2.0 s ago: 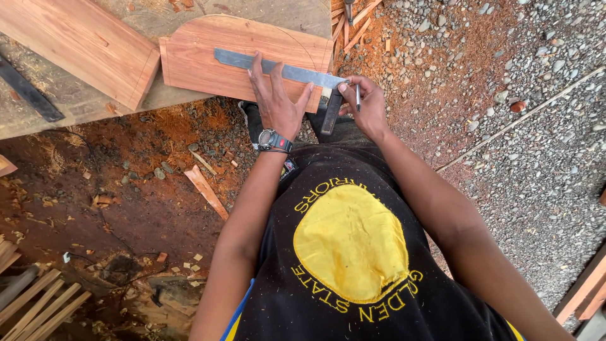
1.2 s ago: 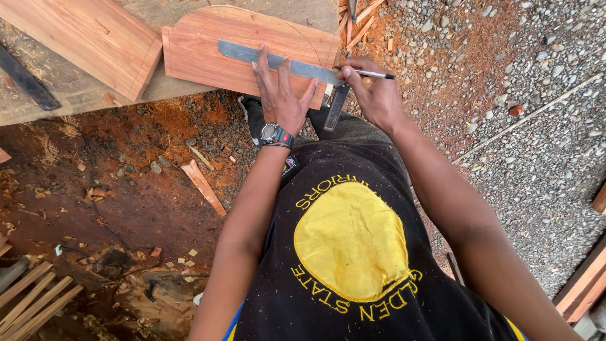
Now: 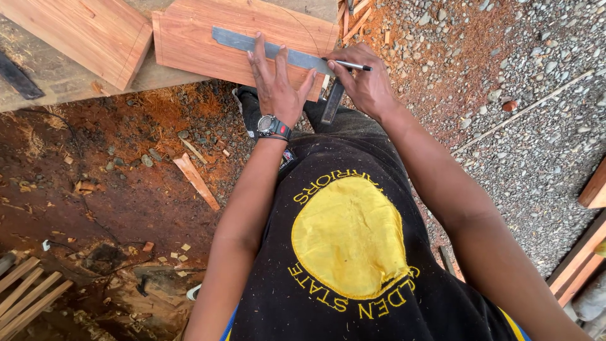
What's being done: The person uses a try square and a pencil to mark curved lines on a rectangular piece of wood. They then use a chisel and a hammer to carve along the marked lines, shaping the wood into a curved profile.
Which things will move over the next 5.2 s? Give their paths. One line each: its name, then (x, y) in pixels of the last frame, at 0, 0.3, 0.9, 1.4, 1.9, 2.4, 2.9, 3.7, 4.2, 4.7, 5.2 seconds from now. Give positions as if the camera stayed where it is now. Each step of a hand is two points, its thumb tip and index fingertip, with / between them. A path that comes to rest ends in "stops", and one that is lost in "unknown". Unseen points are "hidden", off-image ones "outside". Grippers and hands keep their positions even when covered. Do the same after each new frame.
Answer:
steel try square with black handle: (294, 58) (295, 58) (299, 58) (298, 62) (252, 75) outside (240, 18) (242, 22) stops
white pen with black tip: (348, 64) (350, 64) (371, 68) (365, 92) (326, 134) (287, 121) (345, 151) (344, 111) (327, 95) stops
left hand: (317, 68)/(287, 48) (316, 68)/(287, 48) (317, 68)/(288, 47) (309, 74)/(288, 52) (228, 50)/(202, 31) (220, 1)/(227, 23) (256, 30)/(235, 23) (259, 33)/(240, 25) (259, 35)/(238, 26) (258, 36)/(242, 26) (259, 37)/(234, 30)
right hand: (329, 63)/(330, 58) (330, 63)/(329, 57) (347, 57)/(342, 52) (344, 83)/(347, 83) (301, 113)/(310, 107) (270, 102)/(274, 93) (348, 120)/(339, 103) (340, 98)/(342, 93) (322, 79)/(325, 79) stops

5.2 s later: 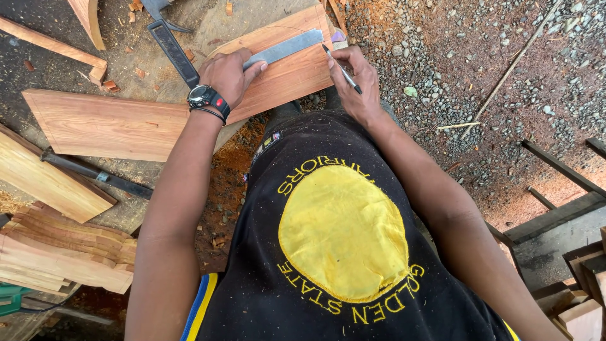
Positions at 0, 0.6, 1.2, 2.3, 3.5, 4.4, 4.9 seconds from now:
steel try square with black handle: (248, 63) (248, 63) (248, 62) (226, 49) (306, 53) (320, 47) (320, 49)
white pen with black tip: (343, 70) (341, 69) (342, 68) (342, 64) (362, 67) (368, 65) (358, 65)
left hand: (264, 61)/(245, 69) (264, 62)/(246, 69) (264, 61)/(246, 68) (231, 47)/(235, 69) (304, 112)/(317, 89) (316, 102)/(327, 85) (316, 104)/(328, 87)
right hand: (332, 61)/(333, 58) (330, 61)/(332, 58) (331, 59)/(333, 59) (328, 53)/(331, 58) (342, 58)/(336, 56) (365, 53)/(348, 46) (353, 59)/(342, 48)

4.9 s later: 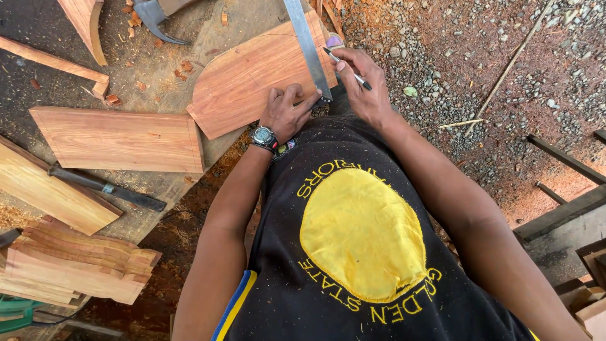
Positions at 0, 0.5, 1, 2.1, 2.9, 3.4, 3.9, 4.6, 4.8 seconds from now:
steel try square with black handle: (311, 55) (311, 56) (312, 58) (104, 143) (96, 199) (78, 214) stops
white pen with black tip: (347, 69) (342, 71) (339, 73) (277, 82) (137, 112) (102, 84) stops
claw hammer with dark wooden handle: (170, 7) (170, 7) (170, 7) (170, 7) (170, 7) (201, 5) (69, 69) (77, 108) (77, 108)
wooden frame saw: hidden hidden hidden hidden (166, 14) (166, 14) (166, 14) (166, 14) outside
left hand: (311, 109)/(321, 92) (310, 109)/(320, 91) (309, 111)/(320, 92) (145, 178)/(145, 175) (134, 208)/(135, 208) (120, 227)/(120, 222) (166, 222)/(163, 224) (209, 166)/(184, 170) (203, 172)/(172, 177)
right hand: (341, 63)/(331, 53) (335, 65)/(326, 54) (332, 67)/(323, 56) (286, 101)/(286, 103) (132, 143)/(148, 135) (232, 4)/outside (126, 79)/(106, 59) outside outside

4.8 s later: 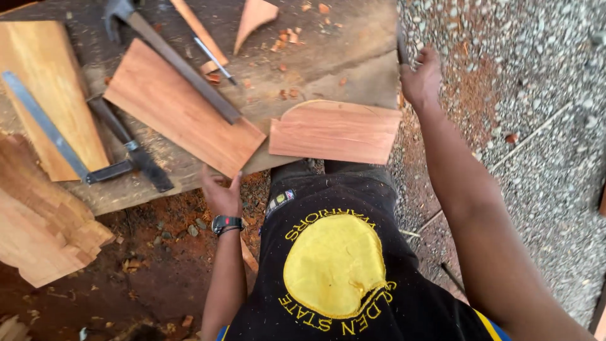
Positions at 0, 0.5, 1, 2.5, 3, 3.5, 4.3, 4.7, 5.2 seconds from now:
reddish wooden board with a rounded corner: (334, 132) (333, 130) (352, 114) (363, 106) (362, 106) (364, 104) (369, 104) (365, 85) (364, 76)
wooden frame saw: (403, 49) (420, 44) (522, 69) (605, 94) (575, 55) (557, 56) (525, 40) (547, 30) (561, 13)
left hand: (239, 174)/(206, 164) (328, 160)/(337, 111) (333, 139)/(370, 101) (392, 108)/(407, 100) (389, 107)/(406, 101) (392, 106)/(406, 102) (366, 149)/(411, 111) (361, 131)/(404, 97) (421, 60)/(399, 71)
right hand: (403, 64)/(419, 49) (401, 66)/(407, 72) (485, 106)/(486, 118) (595, 154)/(593, 182) (522, 107)/(522, 129) (513, 118)/(519, 142) (483, 103)/(485, 118) (492, 85)/(494, 101) (498, 71)/(497, 91)

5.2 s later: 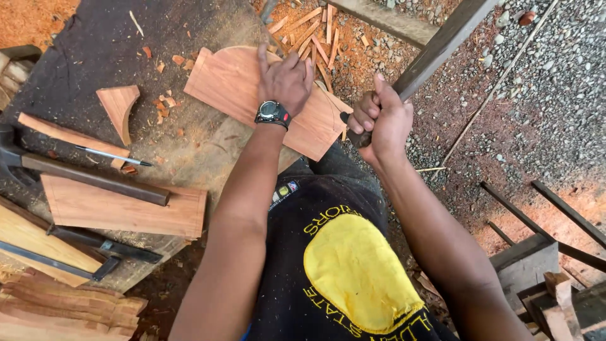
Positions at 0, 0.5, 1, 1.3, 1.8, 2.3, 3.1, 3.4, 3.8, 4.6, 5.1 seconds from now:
wooden frame saw: (388, 21) (430, 43) (402, 32) (457, 72) (456, 70) (391, 29) (468, 81) (360, 16) (448, 73) (362, 18) (402, 47)
right hand: (375, 79)/(381, 106) (439, 144)/(451, 183) (396, 109)/(407, 143) (479, 185)/(485, 225) (470, 182)/(483, 232) (387, 107)/(399, 139) (508, 218)/(507, 265) (358, 85)/(363, 109) (487, 201)/(485, 238) (374, 92)/(374, 110) (422, 146)/(428, 176)

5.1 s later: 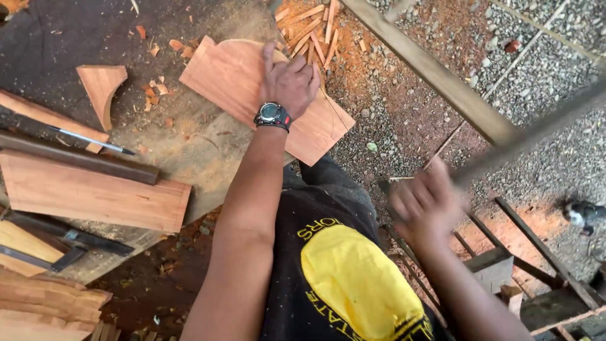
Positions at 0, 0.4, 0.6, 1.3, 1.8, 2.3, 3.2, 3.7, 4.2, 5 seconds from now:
wooden frame saw: (426, 66) (485, 116) (425, 75) (475, 122) (483, 126) (435, 82) (451, 103) (482, 120) (453, 88) (455, 112)
left hand: (319, 68)/(310, 76) (320, 66)/(311, 73) (321, 80)/(314, 76) (321, 75)/(309, 79) stops
right hand: (432, 167)/(435, 197) (500, 242)/(506, 294) (440, 180)/(437, 197) (495, 248)/(489, 286) (501, 254)/(496, 291) (428, 163)/(429, 200) (455, 207)/(460, 247) (515, 261)/(505, 311) (455, 194)/(452, 237) (472, 238)/(462, 269)

